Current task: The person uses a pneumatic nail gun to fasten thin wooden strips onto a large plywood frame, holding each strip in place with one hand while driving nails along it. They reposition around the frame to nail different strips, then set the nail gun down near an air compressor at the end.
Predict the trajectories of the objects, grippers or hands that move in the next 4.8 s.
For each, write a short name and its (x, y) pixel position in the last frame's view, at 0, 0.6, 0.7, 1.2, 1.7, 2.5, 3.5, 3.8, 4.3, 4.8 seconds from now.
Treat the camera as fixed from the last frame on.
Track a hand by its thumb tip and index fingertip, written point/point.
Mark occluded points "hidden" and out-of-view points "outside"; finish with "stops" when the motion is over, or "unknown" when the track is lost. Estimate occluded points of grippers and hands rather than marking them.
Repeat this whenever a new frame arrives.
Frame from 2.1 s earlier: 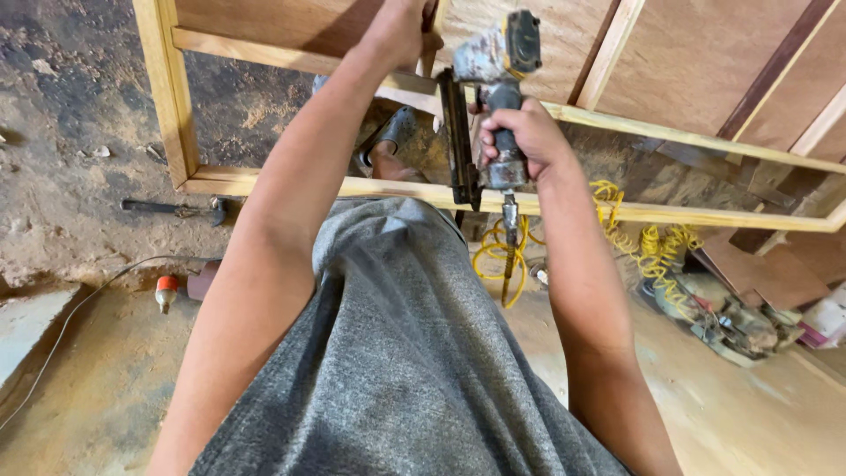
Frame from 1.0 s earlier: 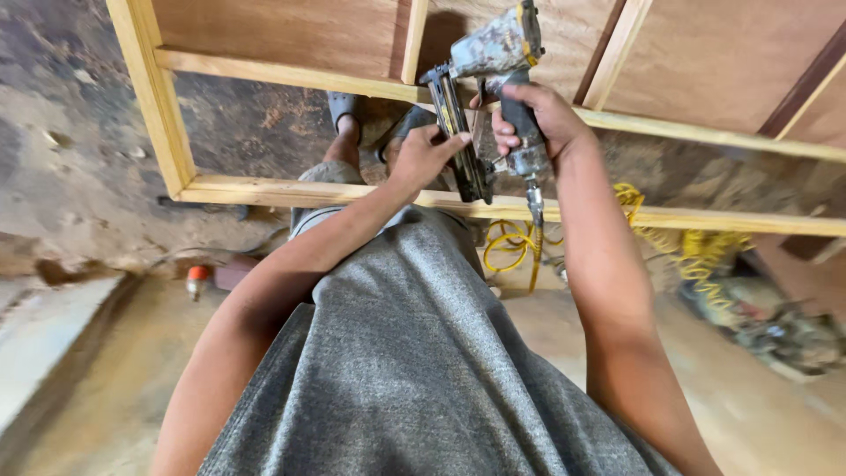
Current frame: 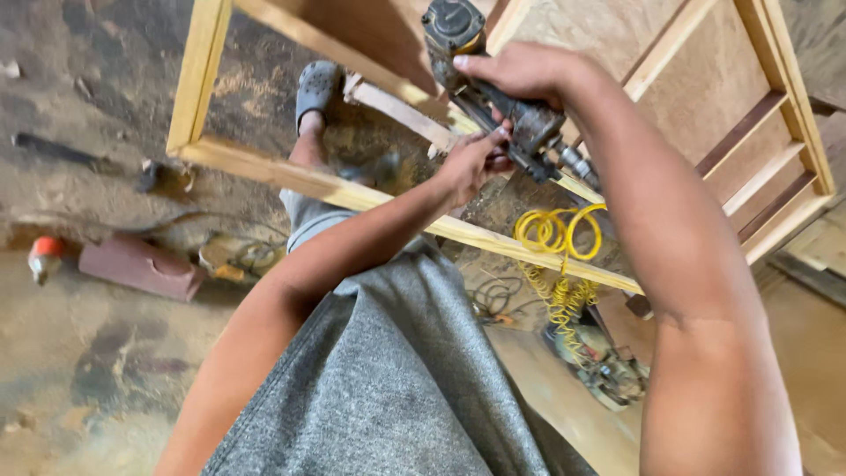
worn gray pneumatic nail gun: (492, 90) (570, 244) (569, 248) (565, 232) (596, 190) (605, 193) (572, 180) (598, 183) (586, 152) (600, 146)
yellow coiled air hose: (560, 246) (532, 306) (529, 313) (532, 296) (547, 290) (557, 295) (562, 264) (585, 279) (625, 259) (620, 257)
left hand: (509, 126)/(513, 133) (528, 172)/(530, 165) (550, 149)/(558, 136) (555, 145)/(552, 127) (551, 141)/(567, 122) (549, 147)/(565, 119) (538, 201)/(529, 209) (563, 209)/(557, 212) (586, 173)/(596, 177) (597, 176)/(608, 182)
right hand: (463, 67)/(490, 108) (560, 251)/(559, 251) (559, 258)/(557, 259) (557, 246)/(554, 243) (591, 201)/(583, 199) (602, 200)/(590, 200) (585, 193)/(562, 188) (622, 183)/(591, 194) (577, 138)/(585, 162) (583, 132)/(597, 159)

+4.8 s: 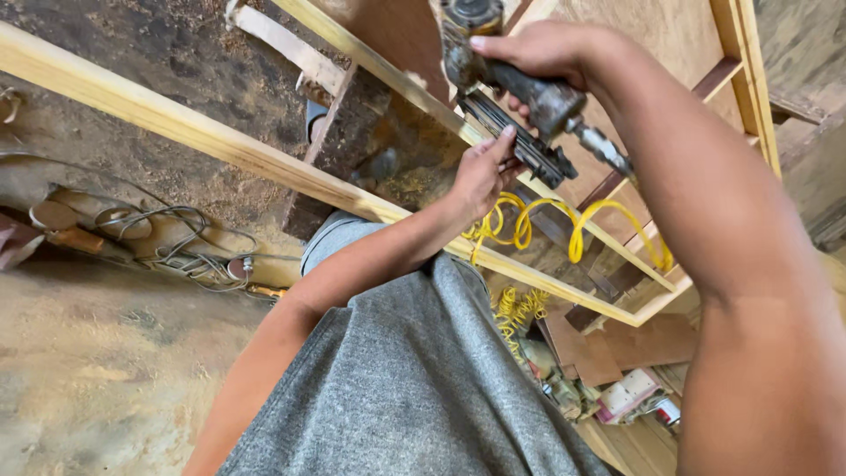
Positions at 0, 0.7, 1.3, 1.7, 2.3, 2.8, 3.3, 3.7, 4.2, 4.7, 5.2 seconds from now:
worn gray pneumatic nail gun: (508, 82) (572, 280) (602, 274) (596, 244) (604, 238) (609, 244) (585, 226) (580, 222) (605, 206) (601, 189) (654, 247)
yellow coiled air hose: (524, 227) (471, 271) (539, 303) (543, 298) (545, 293) (544, 293) (535, 303) (546, 295) (595, 287) (594, 276) (573, 286)
left hand: (509, 129)/(522, 140) (430, 54)/(434, 43) (575, 189)/(570, 174) (570, 189)/(572, 173) (575, 189)/(579, 176) (574, 188)/(574, 178) (550, 241)/(543, 245) (547, 239)/(542, 244) (581, 223)/(583, 227) (600, 211)/(610, 210) (608, 259)/(606, 257)
right hand: (477, 47)/(499, 94) (582, 275)/(559, 281) (604, 275)/(586, 275) (603, 245)/(583, 252) (613, 235)/(590, 245) (623, 241)/(595, 249) (618, 224)/(579, 233) (612, 220)/(573, 231) (621, 194)/(612, 221) (588, 172)/(591, 191) (665, 238)/(649, 255)

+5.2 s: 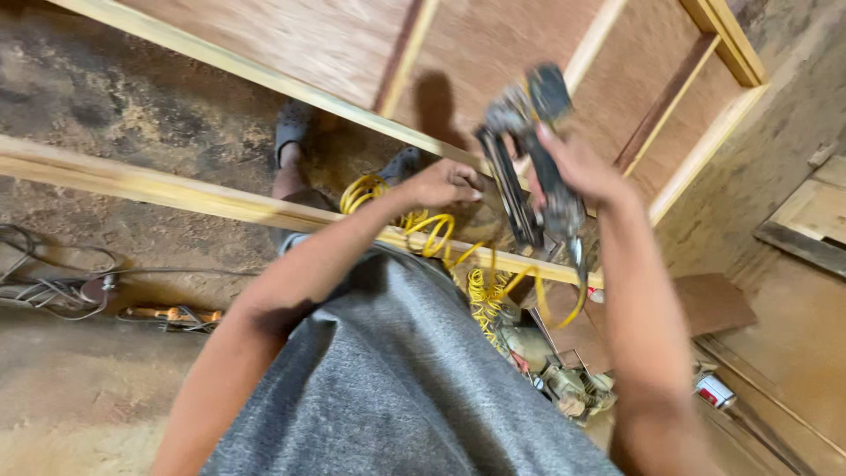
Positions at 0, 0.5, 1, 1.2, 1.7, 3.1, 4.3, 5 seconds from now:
worn gray pneumatic nail gun: (534, 148) (546, 208) (537, 191) (540, 187) (544, 191) (541, 168) (624, 216) (612, 221)
yellow coiled air hose: (431, 233) (471, 250) (484, 246) (485, 246) (482, 245) (522, 256) (531, 260) (561, 290)
left hand: (486, 186)/(488, 185) (518, 146)/(505, 129) (504, 148)/(499, 132) (505, 146)/(502, 131) (505, 145)/(498, 129) (517, 197)/(510, 199) (553, 212)/(551, 211) (582, 180)/(574, 170)
right hand: (540, 128)/(535, 165) (560, 203)/(539, 222) (552, 184)/(533, 210) (557, 180)/(532, 204) (563, 183)/(529, 201) (567, 149)/(544, 175) (636, 202)/(616, 226) (628, 212)/(605, 231)

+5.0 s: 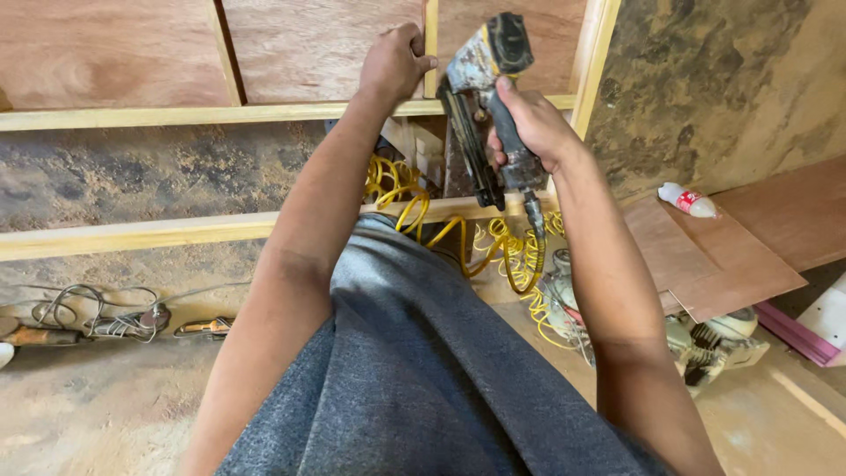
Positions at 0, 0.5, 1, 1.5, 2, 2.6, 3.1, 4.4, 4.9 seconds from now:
worn gray pneumatic nail gun: (492, 100) (486, 94) (482, 92) (480, 92) (491, 91) (501, 99) (514, 86) (466, 77) (519, 353)
yellow coiled air hose: (444, 230) (450, 233) (453, 229) (456, 228) (455, 228) (440, 242) (457, 237) (502, 192) (371, 129)
left hand: (441, 59)/(417, 49) (442, 62)/(421, 45) (441, 60)/(421, 48) (440, 58)/(421, 49) (439, 57)/(418, 49) (464, 142)/(461, 150) (489, 144)/(478, 152) (490, 138)/(490, 134) (387, 186)/(396, 166)
right hand: (503, 76)/(496, 121) (496, 70)/(484, 113) (491, 61)/(481, 111) (491, 61)/(484, 108) (504, 61)/(491, 105) (533, 56)/(497, 105) (537, 49)/(509, 98) (432, 88)/(456, 89) (515, 348)/(512, 349)

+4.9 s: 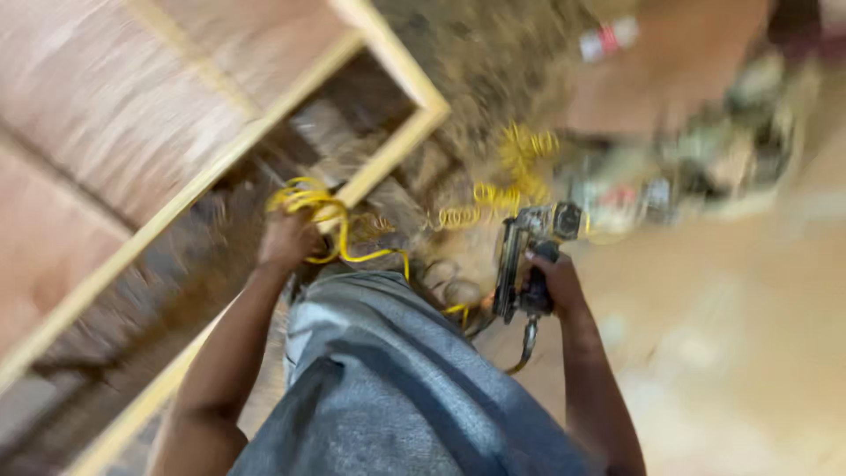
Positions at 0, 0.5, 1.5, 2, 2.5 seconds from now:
worn gray pneumatic nail gun: (535, 254) (539, 348) (590, 281) (561, 248) (546, 244)
yellow coiled air hose: (320, 214) (413, 238) (516, 197) stops
left hand: (315, 222)/(309, 203) (502, 302)/(501, 295) (557, 212)/(554, 202) (554, 231)/(551, 221) (537, 234)/(529, 229)
right hand: (526, 252)/(528, 257) (534, 341)/(529, 341) (587, 265)/(585, 270) (567, 234)/(559, 245) (545, 225)/(552, 227)

